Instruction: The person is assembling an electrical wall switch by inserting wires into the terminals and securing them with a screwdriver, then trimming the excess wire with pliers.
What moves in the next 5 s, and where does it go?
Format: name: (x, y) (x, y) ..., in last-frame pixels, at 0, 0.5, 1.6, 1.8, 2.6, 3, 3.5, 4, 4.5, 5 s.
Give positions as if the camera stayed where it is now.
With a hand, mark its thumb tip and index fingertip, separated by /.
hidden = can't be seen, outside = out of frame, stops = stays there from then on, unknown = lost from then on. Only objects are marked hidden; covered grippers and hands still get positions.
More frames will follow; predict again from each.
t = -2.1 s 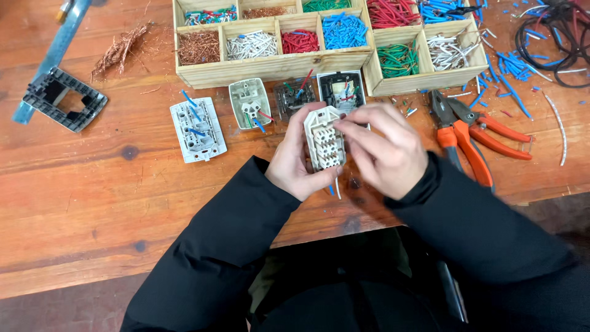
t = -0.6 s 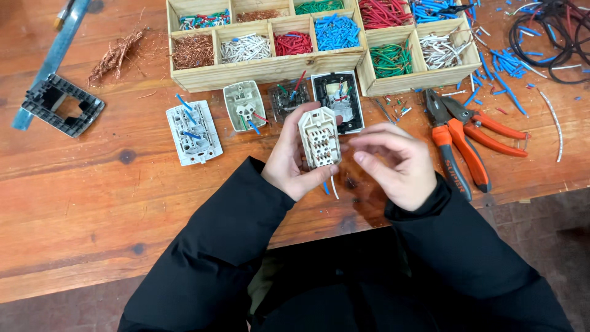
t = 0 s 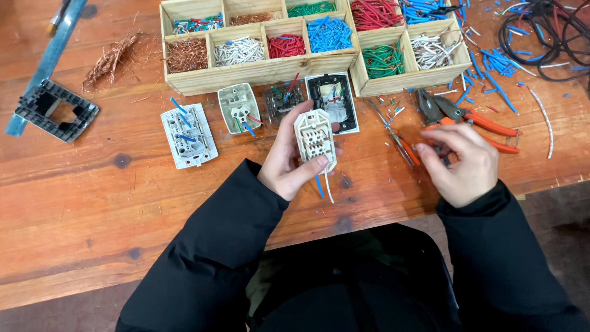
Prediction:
white wall switch module with blue and white wires: (315, 141) (315, 147) (315, 147) (315, 146) (309, 136) (301, 135) stops
orange-handled screwdriver: (395, 136) (395, 136) (395, 136) (395, 136) (403, 139) hidden (372, 185) (370, 185) (360, 184) (359, 177)
orange-handled wire snips: (471, 120) (468, 120) (506, 108) (483, 108) (476, 116) stops
left hand: (323, 161)/(310, 106) (321, 159)/(317, 118) (322, 160)/(315, 123) (321, 159)/(315, 122) (299, 135)/(309, 104) (293, 134)/(303, 105) (291, 133)/(300, 106) (290, 133)/(300, 105) (290, 136)/(296, 106) (289, 139)/(293, 104)
right hand: (419, 144)/(421, 137) (453, 140)/(459, 125) (489, 113)/(513, 101) (477, 126)/(493, 101) (394, 151)/(399, 132) (398, 165)/(395, 159) (382, 174)/(369, 179) (382, 175)/(367, 180) (366, 183)/(363, 177) (361, 176)/(358, 180)

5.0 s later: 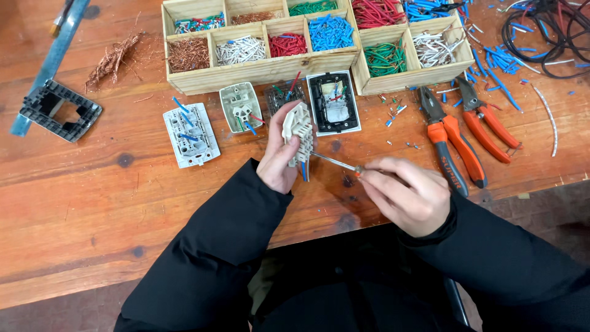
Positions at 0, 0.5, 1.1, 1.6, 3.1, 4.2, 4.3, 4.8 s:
white wall switch module with blue and white wires: (299, 134) (296, 131) (300, 132) (301, 132) (278, 140) (275, 136) (274, 138) (279, 134)
orange-handled screwdriver: (361, 171) (358, 165) (354, 170) (361, 168) (336, 187) (341, 175) (337, 172) (344, 172)
left hand: (291, 137)/(295, 101) (290, 137)/(292, 100) (294, 137)/(296, 101) (296, 136)/(297, 100) (264, 152)/(294, 119) (261, 144)/(287, 110) (263, 142)/(288, 108) (267, 136)/(289, 105)
right hand: (364, 173)/(361, 177) (358, 166)/(360, 165) (355, 171)/(355, 162) (351, 168)/(358, 156) (329, 185)/(331, 181) (332, 171)/(336, 163) (329, 167)/(337, 155) (332, 175)/(335, 160)

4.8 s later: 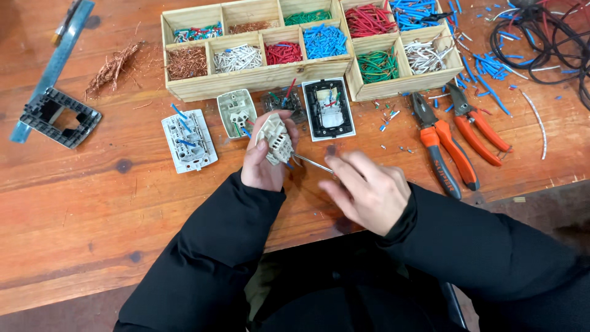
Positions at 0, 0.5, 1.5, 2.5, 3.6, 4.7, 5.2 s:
white wall switch module with blue and white wires: (276, 139) (276, 142) (273, 138) (284, 141) (281, 146) (276, 153) (271, 148)
left hand: (264, 141)/(285, 111) (266, 143)/(286, 114) (263, 136)/(284, 110) (264, 129)/(290, 105) (254, 144)/(287, 112) (252, 154)/(293, 136) (251, 150)/(290, 129)
right hand: (328, 179)/(330, 164) (332, 171)/(332, 164) (334, 171)/(334, 156) (345, 172)/(338, 171) (332, 180)/(334, 169) (326, 193)/(327, 179) (327, 174)/(317, 169)

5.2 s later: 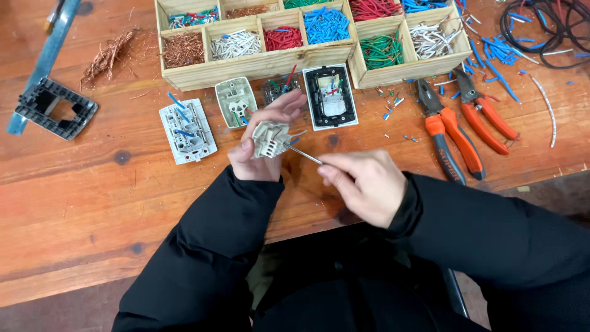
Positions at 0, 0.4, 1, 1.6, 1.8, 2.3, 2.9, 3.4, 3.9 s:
white wall switch module with blue and white wires: (271, 139) (278, 142) (280, 144) (285, 139) (281, 136) (286, 143) stops
orange-handled screwdriver: (327, 167) (336, 165) (334, 165) (349, 162) (341, 160) (343, 163) (346, 162) stops
left hand: (250, 141)/(290, 119) (258, 143)/(292, 122) (266, 145)/(298, 125) (267, 138)/(300, 112) (262, 130)/(297, 112) (270, 138)/(304, 122) (271, 142)/(301, 125) stops
right hand: (328, 165)/(318, 160) (334, 167)/(331, 160) (331, 171)/(320, 161) (344, 174)/(335, 155) (344, 167)/(333, 159) (352, 164)/(339, 162) (343, 165)/(345, 159) (348, 162)/(348, 156) (346, 160)/(346, 158)

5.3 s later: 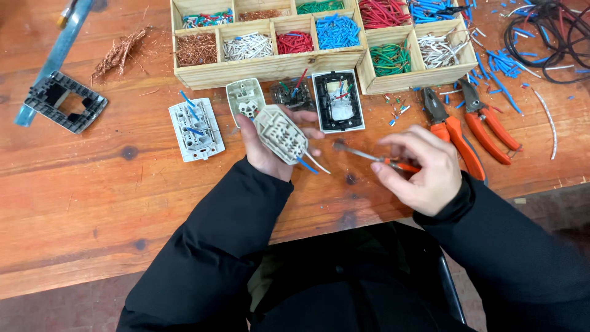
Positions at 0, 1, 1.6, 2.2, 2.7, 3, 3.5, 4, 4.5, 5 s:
white wall switch module with blue and white wires: (281, 135) (331, 156) (333, 154) (334, 155) (334, 149) (370, 153) (386, 138) (383, 128) stops
orange-handled screwdriver: (385, 161) hidden hidden hidden (401, 165) (401, 165) (401, 165) hidden hidden hidden
orange-handled wire snips: (480, 114) (480, 114) (480, 114) (480, 114) (480, 114) (475, 112) (502, 135) (421, 178) (415, 177) (413, 176)
left hand: (244, 116)/(293, 115) (325, 142)/(346, 136) (334, 156)/(345, 133) (335, 157)/(348, 132) (320, 141)/(337, 129) (365, 149)/(366, 135) (377, 151)/(371, 121) (384, 143)/(377, 113) stops
right hand: (373, 163)/(378, 148) (349, 155)/(346, 151) (355, 151)/(350, 155) (350, 154)/(348, 149) (428, 145)/(425, 146) (468, 135)/(488, 110) (507, 158)/(542, 100) (411, 199)/(397, 171) stops

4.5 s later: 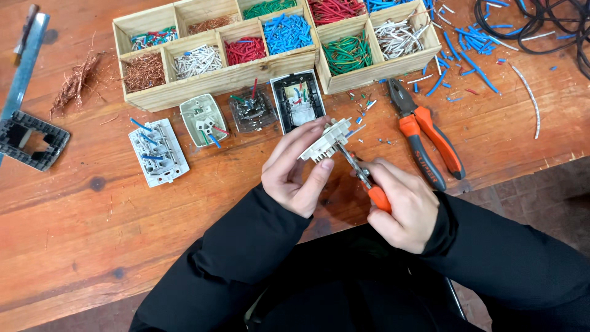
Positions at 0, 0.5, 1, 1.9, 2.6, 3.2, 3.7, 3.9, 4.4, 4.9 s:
right hand: (374, 205)/(354, 170) (374, 203)/(356, 174) (372, 201)/(358, 181) (374, 200)/(360, 188) (368, 204)/(357, 191) (367, 206)/(358, 191) (369, 204)/(357, 191) (369, 204)/(357, 190) (366, 203)/(351, 183) (365, 201)/(348, 173)

